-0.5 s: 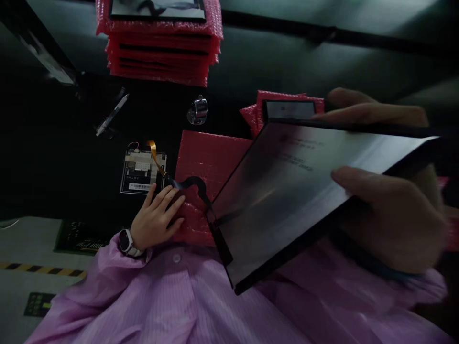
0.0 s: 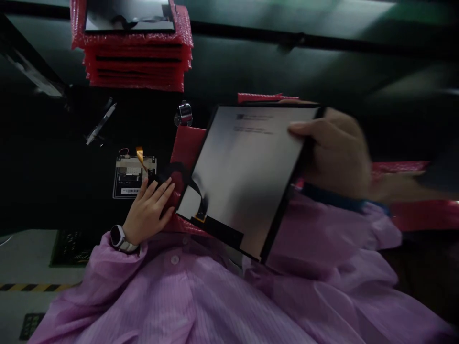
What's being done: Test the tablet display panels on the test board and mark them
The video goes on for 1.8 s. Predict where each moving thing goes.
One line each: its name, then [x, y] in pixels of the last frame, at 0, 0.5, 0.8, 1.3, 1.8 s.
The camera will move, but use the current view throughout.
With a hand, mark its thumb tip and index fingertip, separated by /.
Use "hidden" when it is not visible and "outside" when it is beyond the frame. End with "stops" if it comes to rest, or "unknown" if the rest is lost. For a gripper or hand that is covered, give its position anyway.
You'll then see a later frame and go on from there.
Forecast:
tablet display panel with black flex cable: [247, 177] [200, 181] stops
left hand: [171, 205]/[175, 185] [148, 194]/[161, 184] [162, 167]/[162, 167] [162, 173]/[160, 177] [160, 166]/[162, 170]
right hand: [286, 129]/[290, 127] [219, 147]/[217, 131] [194, 154]/[193, 144] [171, 177]/[169, 179] [169, 172]/[170, 178]

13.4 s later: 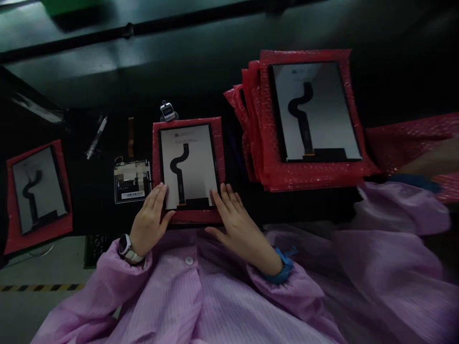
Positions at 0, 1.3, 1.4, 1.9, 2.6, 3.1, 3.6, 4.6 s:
blue marker pen: [235, 153] [209, 225] [197, 231] [215, 229] [251, 188] [217, 192] [214, 192] [210, 217]
blue pen cap: hidden [186, 236] [176, 240] [198, 239] [148, 212] [166, 208] [166, 207] [182, 232]
left hand: [175, 210]/[169, 184] [99, 213]/[95, 196] [142, 230]/[144, 210] [198, 240]/[193, 257] [146, 206]/[154, 219] [166, 209]/[171, 206] [168, 207]/[171, 204] [186, 237]/[188, 217]
right hand: [207, 225]/[213, 190] [200, 223]/[203, 224] [192, 229]/[194, 230] [199, 218]/[205, 240] [263, 172]/[239, 182] [200, 185]/[210, 198] [198, 186]/[209, 198] [194, 210]/[200, 225]

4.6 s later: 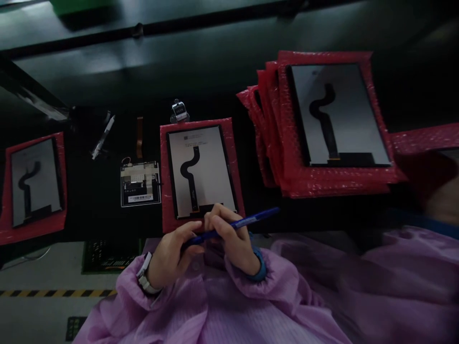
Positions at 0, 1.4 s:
blue marker pen: [234, 225] [250, 144]
left hand: [200, 246]/[202, 223] [110, 199]/[135, 193]
right hand: [209, 215]/[215, 233] [199, 148]/[201, 130]

